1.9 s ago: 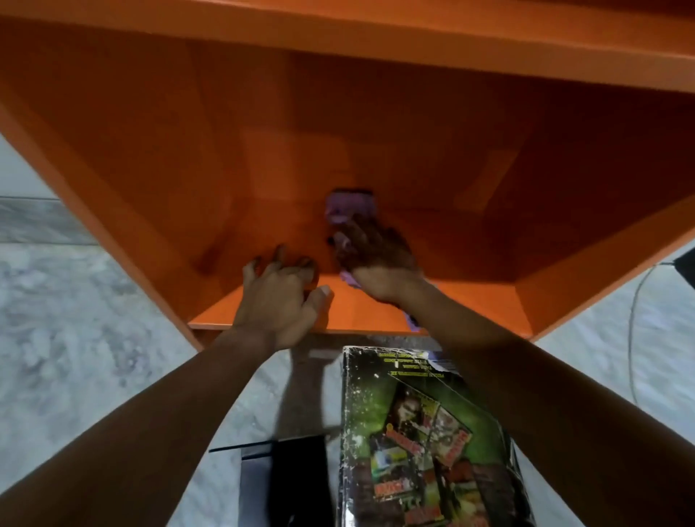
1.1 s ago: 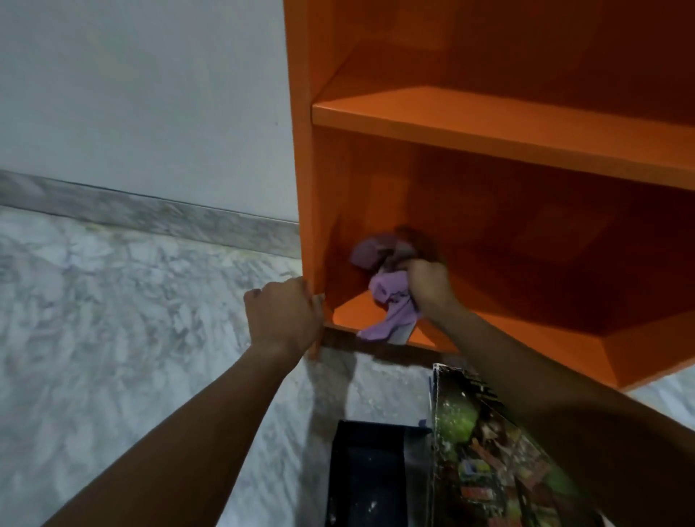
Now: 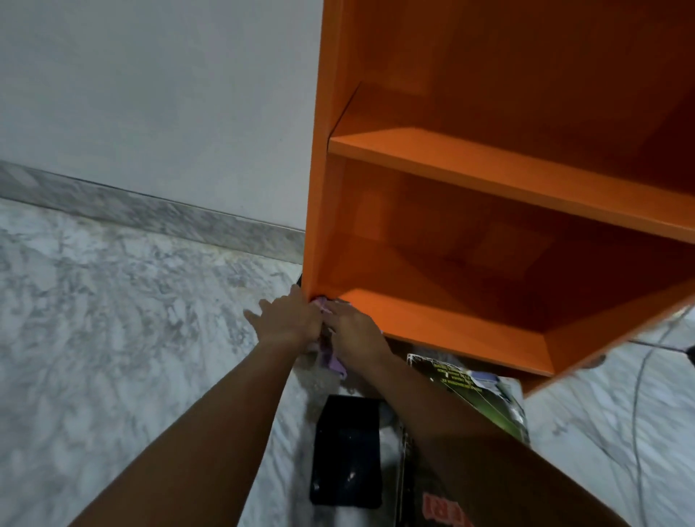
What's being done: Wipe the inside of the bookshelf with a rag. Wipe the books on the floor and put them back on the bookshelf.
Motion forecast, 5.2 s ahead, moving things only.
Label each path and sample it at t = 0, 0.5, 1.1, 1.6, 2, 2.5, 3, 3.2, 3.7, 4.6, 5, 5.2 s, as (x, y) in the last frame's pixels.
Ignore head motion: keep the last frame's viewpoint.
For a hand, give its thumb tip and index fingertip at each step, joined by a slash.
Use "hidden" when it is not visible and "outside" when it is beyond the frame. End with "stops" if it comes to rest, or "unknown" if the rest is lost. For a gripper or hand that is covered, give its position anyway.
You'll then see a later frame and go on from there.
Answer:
purple rag: (328, 339) (477, 467) outside outside outside outside outside outside outside outside outside outside
worn Misteri magazine: (462, 418) (462, 418) (459, 450) (512, 503) outside (497, 482) (421, 455) (420, 445) (485, 436) (383, 371) outside outside
left hand: (319, 299)/(299, 297) (388, 425)/(377, 410) (435, 525)/(431, 523) outside outside outside outside outside outside/(547, 499) (542, 514)/(543, 456) outside outside
right hand: (331, 336)/(319, 319) (500, 416)/(489, 425) outside/(499, 519) outside/(491, 497) (627, 495)/(580, 474) outside outside outside outside outside outside/(667, 425) outside

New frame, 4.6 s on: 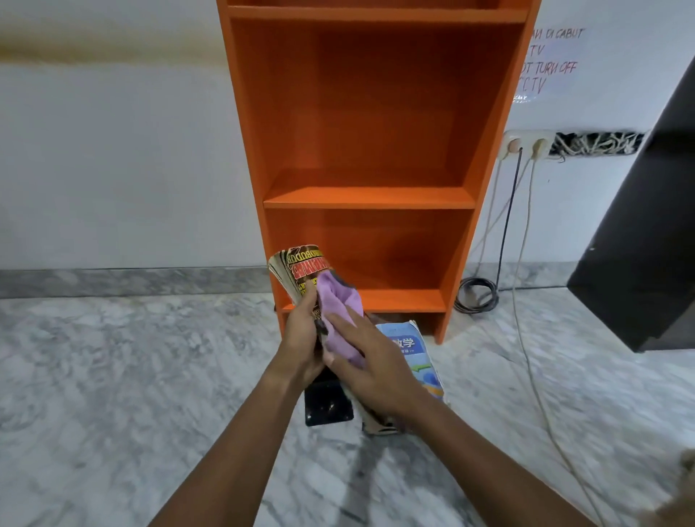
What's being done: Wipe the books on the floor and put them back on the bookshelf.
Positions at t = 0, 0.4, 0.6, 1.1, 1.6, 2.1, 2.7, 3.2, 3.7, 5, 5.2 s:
purple rag: (339, 315) (405, 359) (427, 384) (447, 394) (422, 396) (355, 345) (401, 395) (408, 326) (383, 243) (353, 231) (371, 271)
worn Misteri magazine: (308, 299) (373, 374) (372, 368) (350, 351) (333, 343) (348, 292) (346, 330) (335, 302) (310, 181) (270, 111) (270, 111)
left hand: (316, 277)/(342, 284) (347, 299)/(377, 303) (339, 293)/(364, 298) (296, 290)/(320, 297) (280, 303)/(297, 314) (348, 282)/(358, 290) (320, 282)/(346, 289) (296, 263)/(297, 282) (282, 180)/(283, 165) (294, 189)/(281, 183) (336, 261)/(324, 253)
right hand: (328, 350)/(324, 305) (382, 276)/(371, 261) (402, 305)/(383, 319) (398, 334)/(384, 338) (379, 346)/(381, 349) (348, 347)/(353, 347) (392, 310)/(374, 317) (390, 257)/(387, 260) (375, 173)/(377, 174) (347, 178)/(349, 174) (376, 234)/(375, 225)

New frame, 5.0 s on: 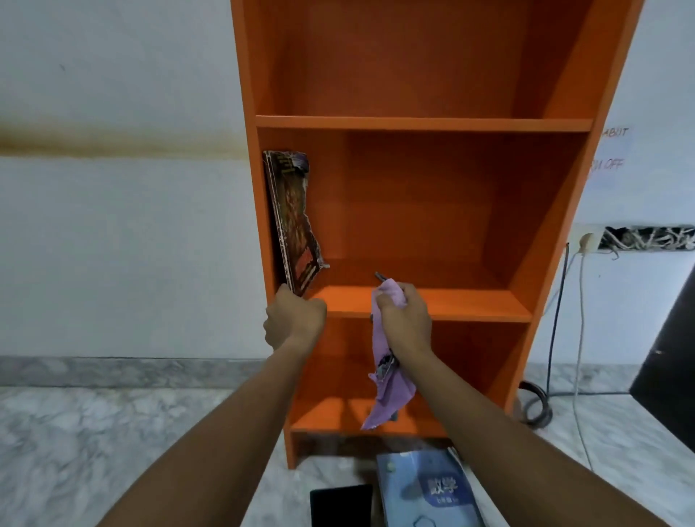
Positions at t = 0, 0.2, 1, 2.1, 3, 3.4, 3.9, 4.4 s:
purple rag: (387, 359) (410, 414) outside outside outside (478, 471) outside (505, 513)
blue Chinese math textbook: (427, 494) (427, 494) (418, 516) (423, 489) outside outside (414, 476) (416, 452)
left hand: (315, 303)/(300, 293) (364, 400)/(348, 380) outside outside outside outside outside/(415, 526) (443, 515)/(403, 458)
right hand: (379, 292)/(381, 286) (416, 363)/(414, 349) outside outside/(461, 519) outside (480, 476)/(478, 447) outside outside/(473, 518)

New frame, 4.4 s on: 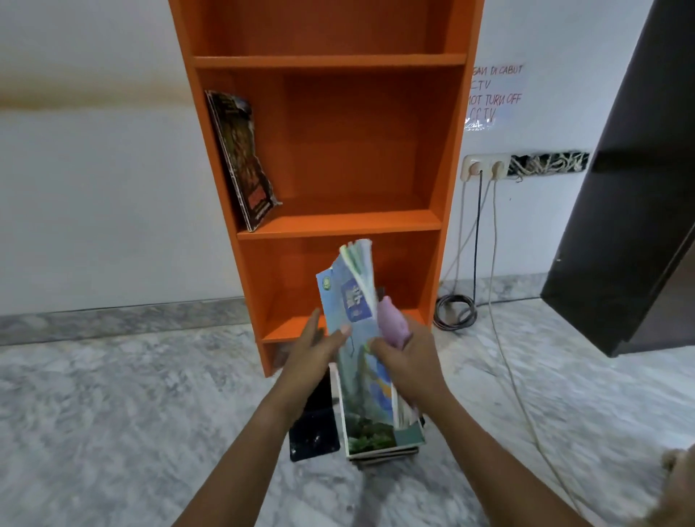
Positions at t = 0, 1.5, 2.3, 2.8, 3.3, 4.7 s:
purple rag: (393, 324) (411, 413) (368, 385) (370, 325) (336, 209) (360, 366)
blue Chinese math textbook: (361, 337) (317, 355) (321, 350) (320, 291) (286, 180) (249, 163)
left hand: (350, 322)/(330, 305) (280, 310)/(291, 318) (314, 321)/(327, 321) (288, 318)/(289, 307) (266, 195)/(258, 185) (317, 350)/(315, 346)
right hand: (373, 342)/(373, 330) (369, 369)/(362, 354) (347, 313)/(340, 328) (358, 262)/(361, 269) (318, 162)/(330, 154) (346, 322)/(362, 326)

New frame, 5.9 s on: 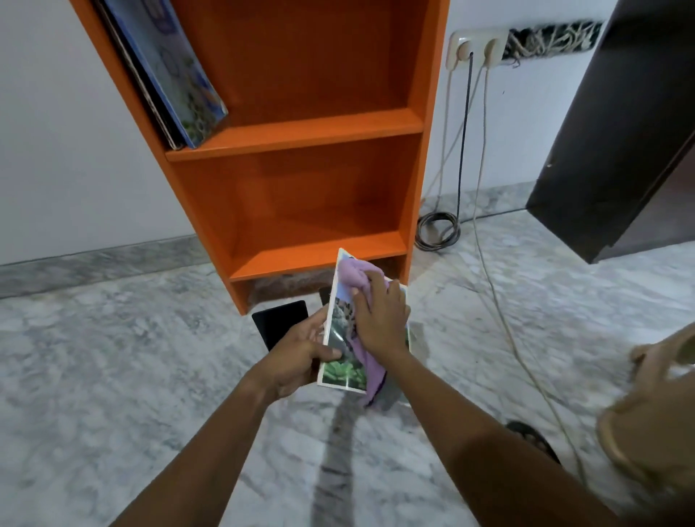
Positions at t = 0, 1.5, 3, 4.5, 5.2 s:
purple rag: (358, 310) (415, 287) (362, 271) (284, 168) (244, 119)
thin book with garden photo cover: (347, 331) (373, 321) (327, 327) (179, 60) (147, 12)
left hand: (341, 357)/(353, 307) (342, 335)/(361, 270) (296, 247)/(332, 246) (196, 96)/(202, 76) (164, 58)/(133, 31)
right hand: (360, 289)/(362, 281) (419, 253)/(422, 248) (348, 216)/(346, 208) (265, 147)/(253, 136) (225, 76)/(239, 98)

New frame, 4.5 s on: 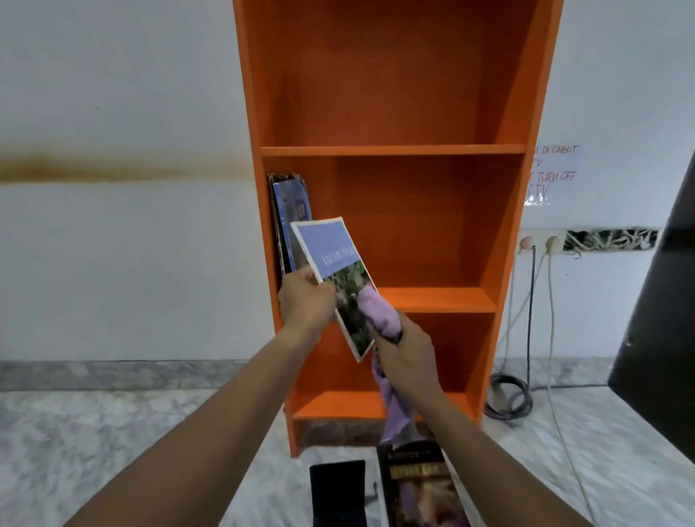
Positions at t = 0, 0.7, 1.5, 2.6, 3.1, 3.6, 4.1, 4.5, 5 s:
purple rag: (386, 348) (348, 289) (411, 416) (408, 487) (470, 514) (409, 471) (470, 520) (447, 509) (388, 468)
thin book with garden photo cover: (339, 283) (307, 228) (312, 251) stops
black Cyber Law book: (421, 489) (421, 489) (421, 489) (426, 470) outside (436, 467) (419, 446) (422, 437) (427, 475)
left hand: (330, 287)/(338, 275) (303, 246)/(289, 229) (371, 407)/(374, 405) (416, 526)/(424, 495) outside/(426, 486) (401, 502)/(414, 450) (385, 472)/(391, 421) (394, 438)/(361, 398) (379, 405)/(398, 403)
right hand: (372, 327)/(367, 322) (341, 259)/(347, 275) (406, 377)/(408, 387) (411, 496)/(401, 470) (476, 454)/(460, 456) (399, 432)/(388, 410) (459, 455)/(441, 462) (425, 453)/(424, 456) (384, 425)/(380, 372)

